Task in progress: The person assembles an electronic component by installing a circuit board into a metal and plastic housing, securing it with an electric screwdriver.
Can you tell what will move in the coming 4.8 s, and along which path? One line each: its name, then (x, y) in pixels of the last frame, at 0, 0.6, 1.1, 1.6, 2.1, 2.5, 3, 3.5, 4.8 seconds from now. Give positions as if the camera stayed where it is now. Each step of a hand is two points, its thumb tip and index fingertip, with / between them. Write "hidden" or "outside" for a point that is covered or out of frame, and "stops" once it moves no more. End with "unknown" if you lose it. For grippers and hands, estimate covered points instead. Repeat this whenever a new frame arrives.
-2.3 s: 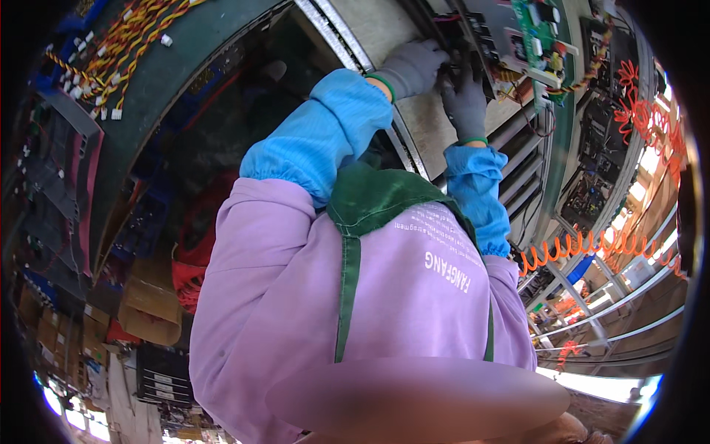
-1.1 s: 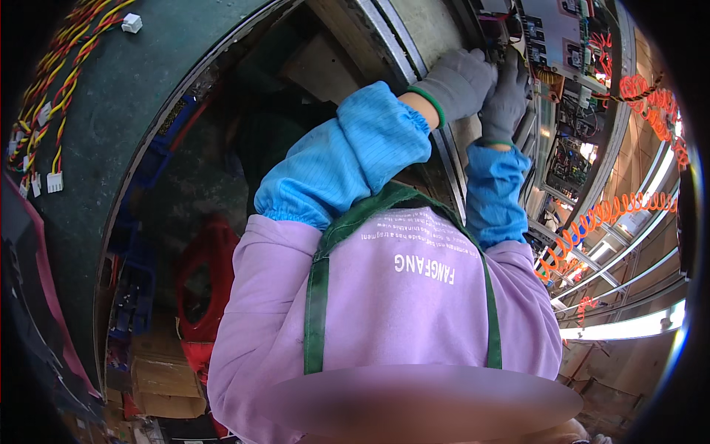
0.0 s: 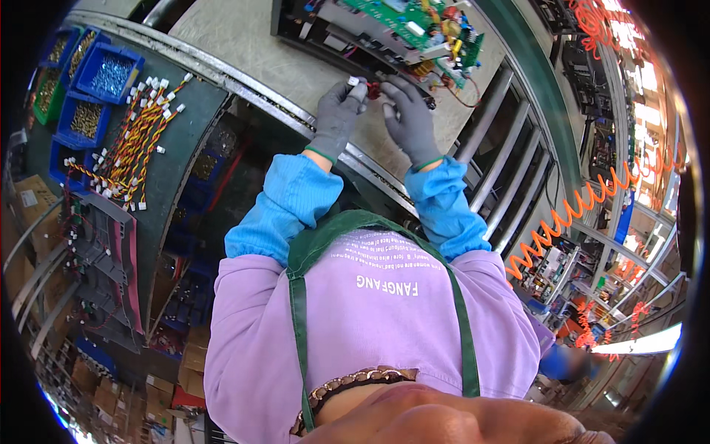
red-black twisted wire with white connectors: (369, 88) (391, 102) (395, 136) (376, 141) (342, 118) (254, 98) (201, 105) (240, 109) (424, 134)
left hand: (363, 88)/(365, 85) (382, 91)/(383, 92) (370, 125)/(370, 128) (345, 137)/(345, 140) (302, 148)/(307, 146) (225, 145)/(234, 139) (184, 154)/(191, 146) (215, 148)/(223, 140) (345, 91)/(349, 82)
right hand: (385, 107)/(383, 85) (393, 110)/(397, 96) (385, 145)/(387, 132) (369, 152)/(365, 139) (347, 129)/(337, 120) (264, 115)/(242, 113) (206, 123)/(185, 121) (244, 125)/(227, 121) (400, 115)/(405, 106)

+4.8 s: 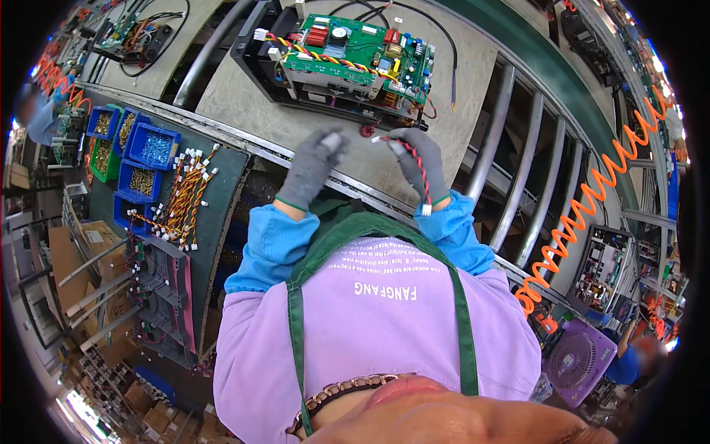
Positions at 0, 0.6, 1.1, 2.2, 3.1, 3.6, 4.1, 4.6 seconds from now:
black electronic chassis with circuit boards: (338, 69) (340, 71) (360, 38) (350, 39) (347, 45) (359, 40) stops
red-black twisted wire with white connectors: (417, 158) (438, 147) (455, 98) (427, 124) (429, 100) (382, 102) (388, 86) (386, 78)
left hand: (335, 137)/(340, 128) (273, 99)/(264, 88) (285, 45)/(271, 31) (255, 49)/(248, 37) (268, 52)/(257, 43) (277, 55)/(269, 44) (281, 53)/(271, 43) (281, 52)/(274, 40)
right hand: (390, 145)/(392, 136) (410, 143)/(419, 131) (422, 98)/(426, 96) (403, 105)/(410, 100) (403, 84)/(405, 78) (397, 81)/(392, 71) (398, 76)/(398, 74) (397, 72)/(400, 74)

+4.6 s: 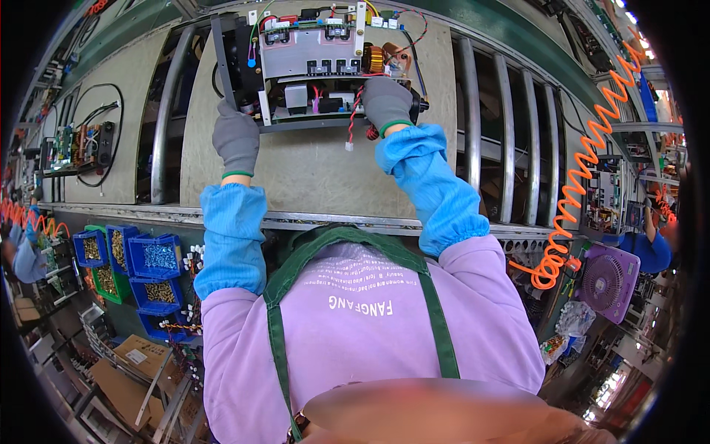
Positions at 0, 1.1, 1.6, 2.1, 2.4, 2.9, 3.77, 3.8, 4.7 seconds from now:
black electronic chassis with circuit boards: (316, 67) (321, 73) (316, 69) (307, 72) (303, 77) (309, 76) stops
red-black twisted wire with white connectors: (357, 102) (333, 99) (326, 94) (311, 100) (309, 106) (317, 105) (312, 112) (312, 112) (323, 111)
left hand: (241, 113)/(228, 102) (253, 121)/(235, 103) (247, 118)/(230, 104) (237, 120)/(225, 110) (236, 124)/(223, 116) (240, 124)/(229, 116) stops
right hand: (367, 92)/(369, 92) (367, 98)/(384, 104) (365, 100)/(369, 100) (361, 102)/(364, 105) (361, 106)/(363, 109) (366, 109)/(370, 110) (366, 109)/(369, 113) (366, 110)/(369, 114) (367, 102)/(372, 108)

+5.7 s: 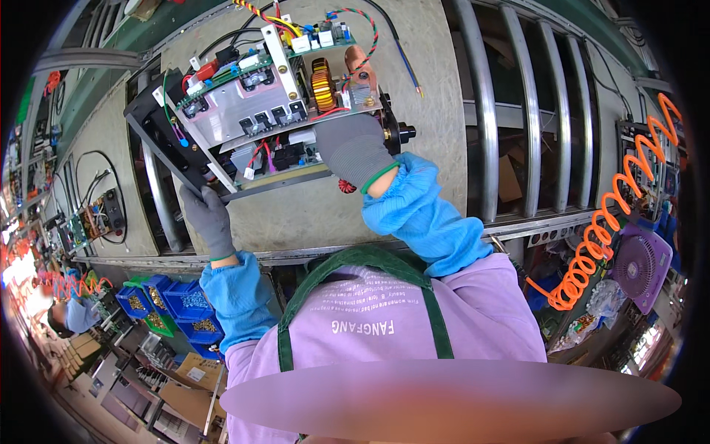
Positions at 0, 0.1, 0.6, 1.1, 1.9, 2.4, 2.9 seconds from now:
black electronic chassis with circuit boards: (257, 111) (255, 109) (254, 110) (259, 116) (259, 115) (254, 121) (279, 123)
left hand: (204, 185)/(195, 177) (203, 185)/(194, 177) (202, 186)/(192, 178) (205, 190)/(193, 181) (194, 172)/(180, 164) (192, 178)/(181, 171) (210, 171)/(200, 164)
right hand: (325, 136)/(329, 138) (316, 135)/(325, 134) (373, 193)/(374, 170) (393, 160)/(405, 130) (378, 161)/(390, 131) (371, 169)/(385, 136) (387, 165)/(400, 139)

